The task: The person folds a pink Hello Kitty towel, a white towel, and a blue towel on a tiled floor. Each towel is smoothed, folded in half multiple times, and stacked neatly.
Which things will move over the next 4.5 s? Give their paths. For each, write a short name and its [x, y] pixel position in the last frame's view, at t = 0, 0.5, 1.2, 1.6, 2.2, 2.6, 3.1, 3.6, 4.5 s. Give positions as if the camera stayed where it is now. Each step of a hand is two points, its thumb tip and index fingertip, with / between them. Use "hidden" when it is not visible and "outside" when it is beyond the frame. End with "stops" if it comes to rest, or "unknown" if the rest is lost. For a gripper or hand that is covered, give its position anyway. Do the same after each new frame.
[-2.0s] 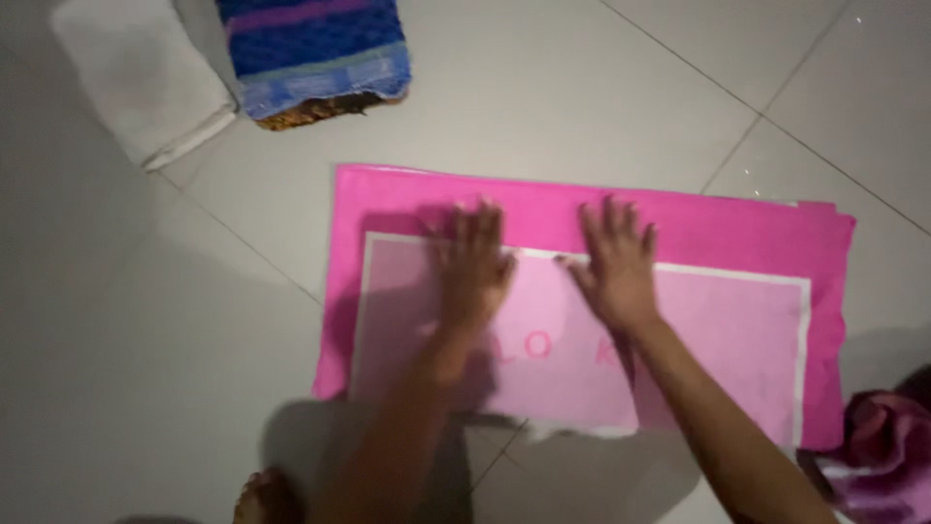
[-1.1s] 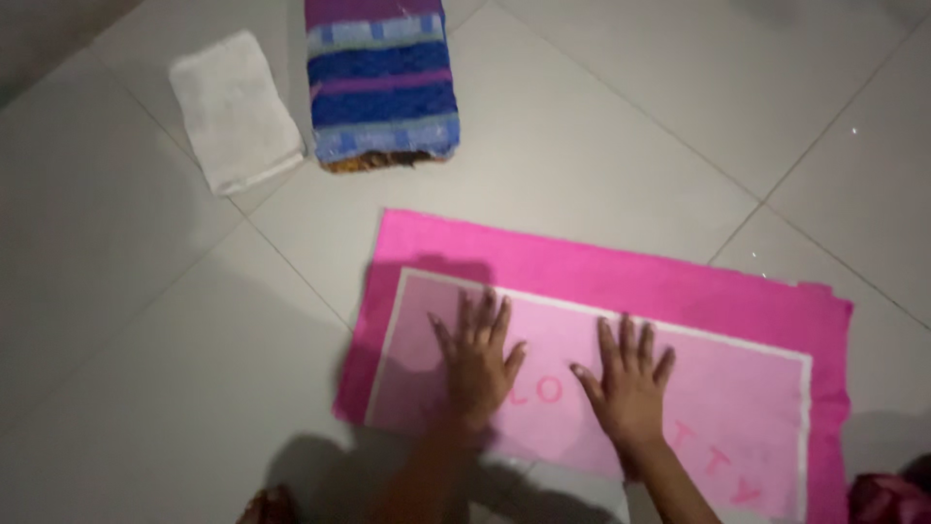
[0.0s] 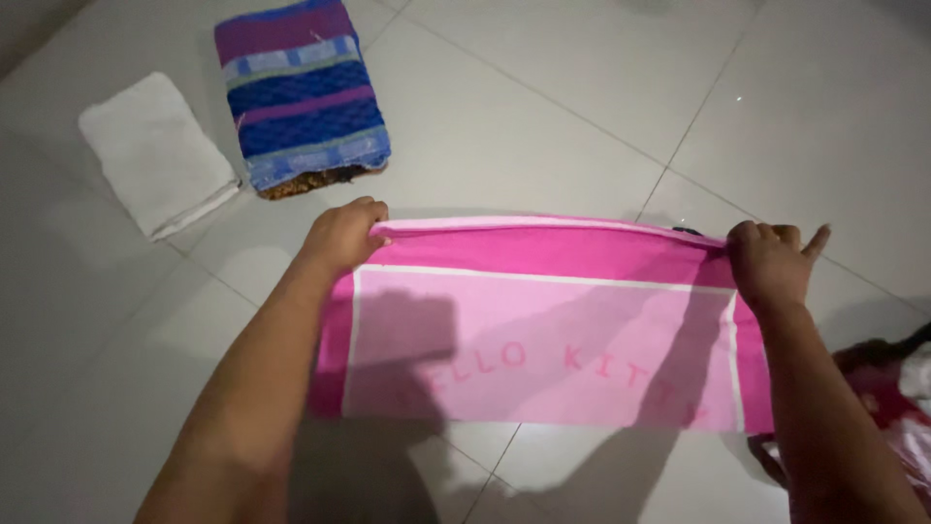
pink Hello Kitty towel: [550, 320] [627, 197] [561, 290] [548, 283] [559, 271] [559, 274] [572, 281] [573, 282] [563, 278]
left hand: [387, 242]/[382, 222] [334, 236]/[353, 221] [515, 331]/[501, 297] [473, 321]/[444, 293] [410, 357]/[404, 332] [398, 355]/[399, 341] [396, 378]/[409, 370] [402, 405]/[410, 388] [463, 229]/[440, 202]
right hand: [733, 243]/[744, 243] outside [542, 336]/[554, 298] [644, 315]/[679, 283] [765, 342]/[773, 338] [759, 370]/[757, 357] [810, 358]/[809, 350] [776, 338]/[786, 326] [498, 280]/[510, 242]

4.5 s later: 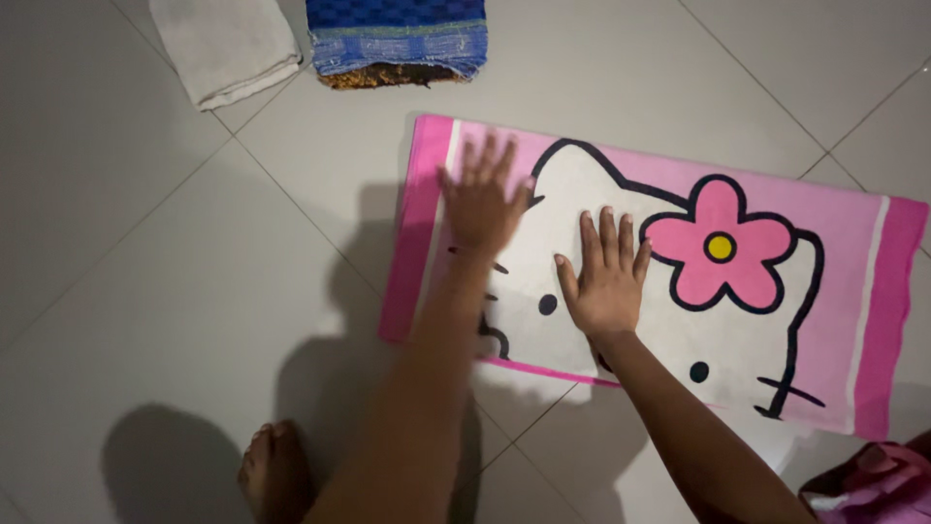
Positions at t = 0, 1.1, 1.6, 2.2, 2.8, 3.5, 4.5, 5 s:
pink Hello Kitty towel: [647, 274] [647, 274] [647, 274] [647, 274] [647, 274] [607, 283] [503, 268] [520, 264]
left hand: [531, 181]/[509, 138] [542, 211]/[530, 165] [548, 209]/[537, 166] [539, 210]/[526, 168] [519, 303]/[503, 257] [450, 284]/[437, 233] [496, 249]/[509, 255] [543, 243]/[540, 218]
right hand: [558, 259]/[587, 215] [676, 198]/[716, 158] [823, 220]/[877, 199] [834, 318]/[909, 325] [828, 348]/[887, 333] [820, 393]/[805, 385] [520, 346]/[539, 300] [493, 368]/[520, 323]

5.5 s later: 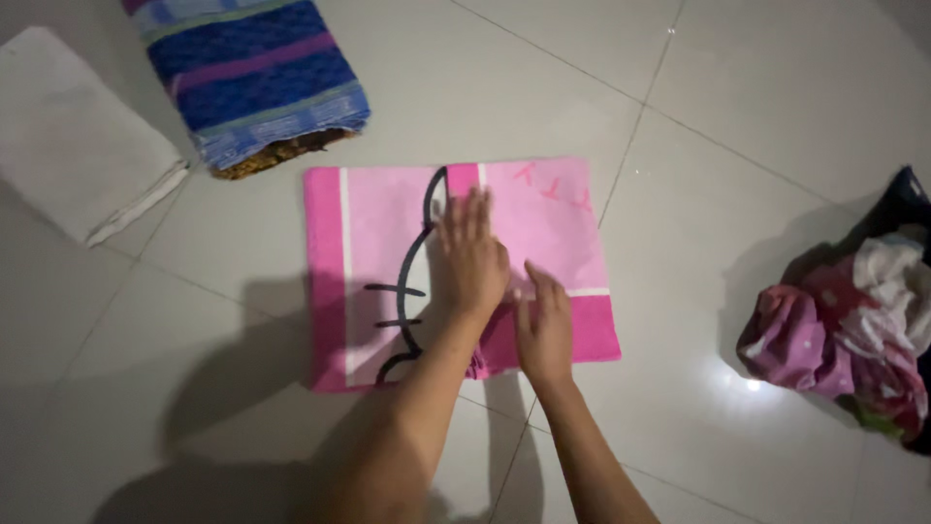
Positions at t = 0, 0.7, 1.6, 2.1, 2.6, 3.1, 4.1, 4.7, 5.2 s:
pink Hello Kitty towel: [460, 272] [463, 267] [463, 267] [463, 267] [470, 253] [413, 250] [401, 257] [375, 254] [375, 254]
left hand: [493, 236]/[480, 190] [518, 242]/[502, 202] [529, 269]/[510, 228] [524, 270]/[506, 229] [524, 261]/[500, 223] [372, 247]/[396, 241] [341, 254]/[313, 228] [373, 219]/[358, 182] [319, 181]/[298, 152]
right hand: [521, 297]/[530, 268] [570, 294]/[611, 272] [531, 208]/[561, 174] [543, 217]/[567, 185] [600, 291]/[597, 284] [391, 360]/[401, 281] [410, 317]/[423, 263] [374, 220]/[386, 179] [378, 215]/[392, 175]

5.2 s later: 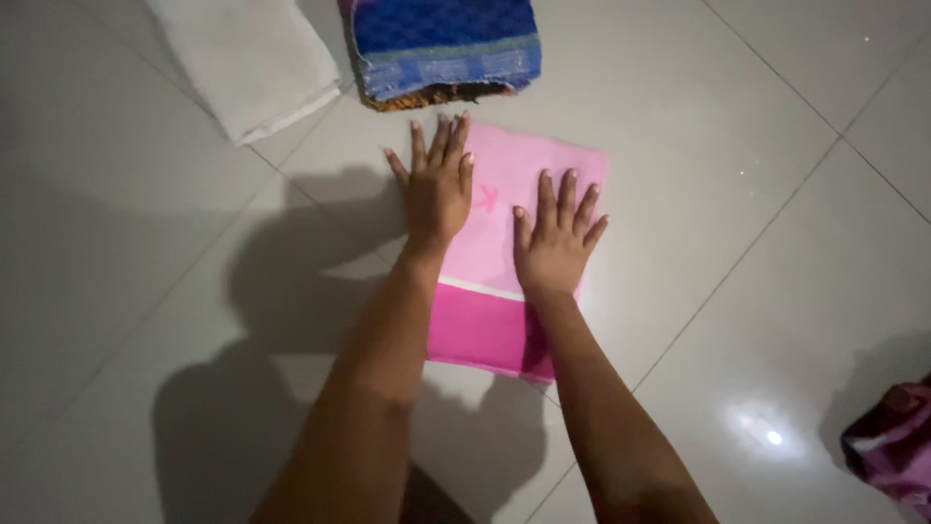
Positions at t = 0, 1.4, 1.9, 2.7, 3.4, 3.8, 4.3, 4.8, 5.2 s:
pink Hello Kitty towel: [506, 250] [506, 250] [526, 270] [528, 300] [536, 304] [523, 303] [519, 285] [537, 304] [523, 326]
left hand: [465, 155]/[456, 118] [523, 191]/[518, 145] [451, 241]/[433, 202] [514, 292]/[524, 237] [504, 281]/[529, 245] [493, 281]/[514, 241] [489, 266]/[503, 227] [522, 338]/[521, 280] [495, 275]/[514, 225]
right hand: [516, 211]/[546, 173] [517, 297]/[551, 261] [517, 295]/[550, 259] [526, 280]/[569, 243] [441, 415]/[458, 351] [512, 288]/[538, 240] [492, 224]/[482, 180] [581, 240]/[601, 217] [599, 336]/[631, 334]

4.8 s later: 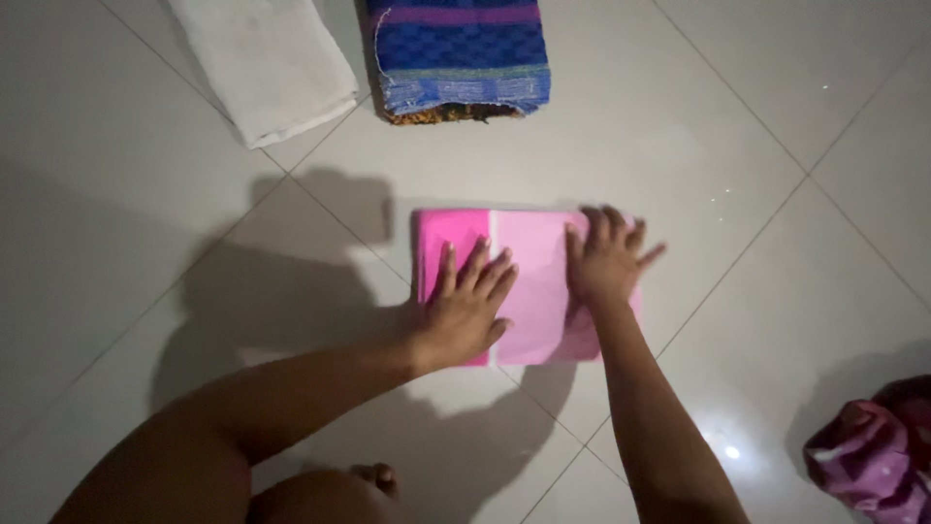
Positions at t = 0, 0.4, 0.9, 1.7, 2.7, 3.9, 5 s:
pink Hello Kitty towel: [527, 287] [512, 303] [492, 302] [491, 313] [491, 189] outside [462, 24]
left hand: [511, 321]/[513, 266] [488, 259]/[509, 213] [489, 275]/[500, 226] [472, 276]/[480, 226] [440, 201]/[393, 153] outside [408, 77]/[395, 76]
right hand: [571, 232]/[590, 212] [584, 325]/[614, 325] [496, 293]/[513, 252] [541, 312]/[569, 280] [546, 235]/[568, 227] outside [531, 66]/[548, 52]

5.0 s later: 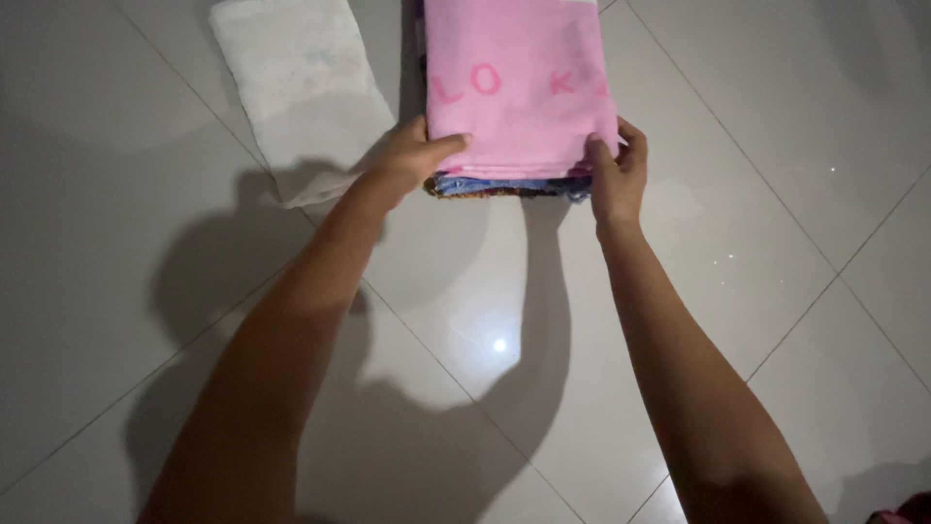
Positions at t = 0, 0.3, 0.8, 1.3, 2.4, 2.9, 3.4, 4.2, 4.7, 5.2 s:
off-white towel: hidden hidden hidden hidden outside outside outside outside outside [867, 431]
left hand: [467, 142]/[447, 131] [463, 150]/[430, 139] [494, 208]/[489, 133] [520, 271]/[486, 206] [889, 489]/[852, 459] [879, 490]/[844, 472] [879, 500]/[844, 478] outside/[897, 515] [910, 500]/[887, 512] [910, 440]/[913, 443]
right hand: [594, 142]/[609, 125] [577, 147]/[592, 138] [561, 255]/[587, 224] [604, 311]/[622, 278] outside outside outside unknown

